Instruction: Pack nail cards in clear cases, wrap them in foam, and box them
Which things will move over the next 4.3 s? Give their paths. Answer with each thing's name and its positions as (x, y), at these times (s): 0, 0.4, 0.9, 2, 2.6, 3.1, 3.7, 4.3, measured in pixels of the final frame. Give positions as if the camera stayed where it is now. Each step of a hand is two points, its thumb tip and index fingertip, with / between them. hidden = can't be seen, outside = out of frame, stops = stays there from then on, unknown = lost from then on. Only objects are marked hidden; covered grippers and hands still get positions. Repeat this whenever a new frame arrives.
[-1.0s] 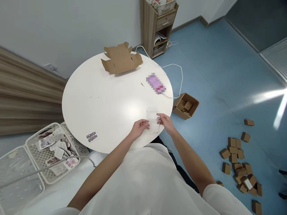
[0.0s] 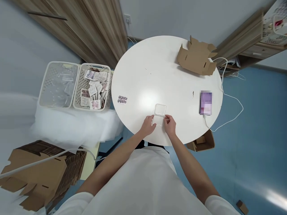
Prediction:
card of purple press-on nails: (122, 100) (122, 100) (122, 100) (124, 101) (130, 105) (159, 118) stops
left hand: (155, 124)/(154, 115) (154, 127)/(153, 116) (154, 125)/(155, 117) (119, 105)/(122, 96) (126, 110)/(126, 99) (154, 124)/(157, 114) (154, 123)/(157, 114) (156, 125)/(155, 120)
right hand: (165, 119)/(165, 116) (162, 127)/(165, 117) (163, 125)/(165, 117) (126, 106)/(128, 97) (133, 111)/(134, 98) (161, 125)/(164, 114) (161, 125)/(163, 115) (164, 126)/(163, 119)

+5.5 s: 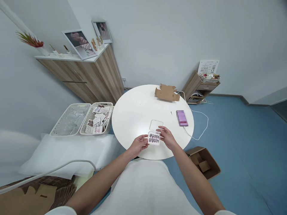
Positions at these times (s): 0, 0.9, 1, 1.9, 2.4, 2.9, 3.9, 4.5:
clear plastic hinged case: (155, 134) (154, 136) (155, 135) (159, 132) (153, 128) (142, 126) (119, 124) (119, 123)
card of purple press-on nails: (154, 138) (154, 136) (155, 136) (158, 132) (153, 128) (142, 127) (119, 124) (119, 123)
left hand: (149, 140)/(148, 137) (149, 137)/(150, 135) (150, 137)/(150, 134) (156, 135)/(154, 133) (151, 133)/(148, 124) (141, 132)/(138, 124) (118, 131)/(114, 124) (120, 133)/(113, 127)
right hand: (161, 130)/(159, 128) (161, 138)/(161, 135) (161, 137)/(161, 135) (163, 133)/(163, 132) (158, 129)/(157, 123) (146, 130)/(146, 121) (121, 127)/(122, 119) (124, 132)/(127, 121)

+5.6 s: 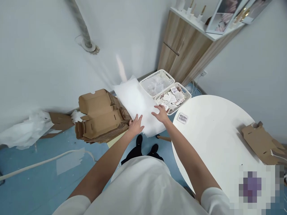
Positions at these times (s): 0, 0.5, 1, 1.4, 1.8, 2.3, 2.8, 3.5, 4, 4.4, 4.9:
clear plastic hinged case: (183, 118) (183, 118) (183, 118) (183, 118) (183, 118) (183, 118) (183, 118) (183, 118) (183, 118) (184, 120) (209, 153)
card of purple press-on nails: (183, 118) (183, 118) (183, 118) (183, 118) (183, 118) (183, 118) (183, 118) (183, 118) (183, 118) (184, 120) (209, 153)
white foam wrapping sheet: (140, 106) (136, 107) (148, 107) (171, 118) (204, 138) (205, 153) stops
left hand: (143, 126)/(142, 116) (139, 125)/(138, 117) (145, 120)/(142, 117) (163, 128)/(154, 119) (193, 142)/(190, 126) (204, 147)/(200, 133) (197, 164)/(201, 154) (194, 159)/(200, 150) (179, 124)/(177, 114) (179, 125)/(180, 116) (198, 155)/(205, 149)
right hand: (152, 113)/(155, 107) (148, 104)/(148, 101) (174, 110)/(172, 107) (206, 135)/(205, 130) (233, 185)/(228, 177) (214, 193)/(210, 185) (209, 182)/(211, 172) (203, 171)/(206, 165) (183, 131)/(189, 125) (181, 130)/(188, 123) (203, 167)/(207, 157)

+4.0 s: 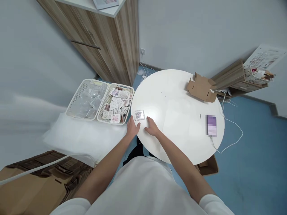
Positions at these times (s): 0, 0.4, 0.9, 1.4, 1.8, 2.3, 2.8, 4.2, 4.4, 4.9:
clear plastic hinged case: (139, 115) (141, 116) (174, 130) (179, 137) (179, 142) (179, 142) (179, 142) hidden hidden hidden
card of purple press-on nails: (139, 115) (141, 116) (174, 130) (179, 137) (179, 142) (179, 142) (179, 142) hidden hidden hidden
white foam wrapping sheet: (173, 131) (173, 131) (173, 131) (173, 131) (173, 131) (175, 134) (174, 145) (168, 143) (168, 144) (168, 138)
left hand: (139, 123)/(133, 115) (140, 124)/(136, 115) (168, 139)/(170, 128) (171, 145)/(174, 137) (172, 157)/(172, 150) (168, 153)/(169, 154) (169, 144)/(169, 142) (162, 161)/(167, 153) (163, 159)/(167, 152) (164, 142)/(166, 137)
right hand: (146, 128)/(148, 117) (144, 128)/(146, 116) (176, 143)/(175, 132) (183, 149)/(179, 138) (179, 154)/(177, 151) (181, 157)/(179, 157) (189, 153)/(186, 150) (169, 160)/(169, 155) (169, 163)/(169, 155) (174, 146)/(175, 141)

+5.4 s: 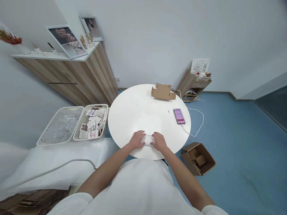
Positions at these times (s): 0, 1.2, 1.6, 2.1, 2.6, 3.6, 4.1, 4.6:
left hand: (144, 143)/(146, 135) (140, 143)/(141, 135) (146, 152)/(150, 143) (141, 146)/(132, 141) (144, 143)/(144, 140) (149, 151)/(153, 144) (145, 156)/(150, 148) (147, 154)/(146, 140)
right hand: (152, 144)/(152, 137) (163, 143)/(166, 138) (158, 141)/(159, 140) (150, 140)/(151, 139) (151, 141)/(151, 139) (152, 149)/(149, 140) (151, 157)/(148, 149) (150, 153)/(147, 150)

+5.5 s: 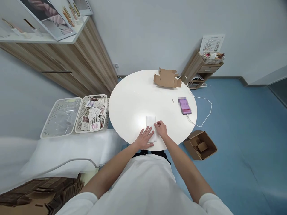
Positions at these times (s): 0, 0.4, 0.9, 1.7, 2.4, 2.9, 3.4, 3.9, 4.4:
white foam wrapping sheet: (151, 128) (151, 127) (151, 126) (151, 122) (151, 121) (151, 121) (119, 111) (113, 109) (114, 110)
left hand: (154, 145)/(155, 132) (156, 141)/(155, 131) (155, 133)/(154, 123) (148, 122)/(145, 118) (146, 127)/(143, 124) (149, 125)/(147, 121) (120, 119)/(117, 114) (118, 118)/(111, 111) (124, 140)/(122, 136)
right hand: (156, 125)/(157, 124) (158, 132)/(155, 125) (154, 139)/(150, 133) (155, 125)/(156, 120) (160, 131)/(160, 125) (154, 128)/(154, 122) (121, 117)/(124, 112) (117, 116)/(121, 109) (139, 137)/(139, 135)

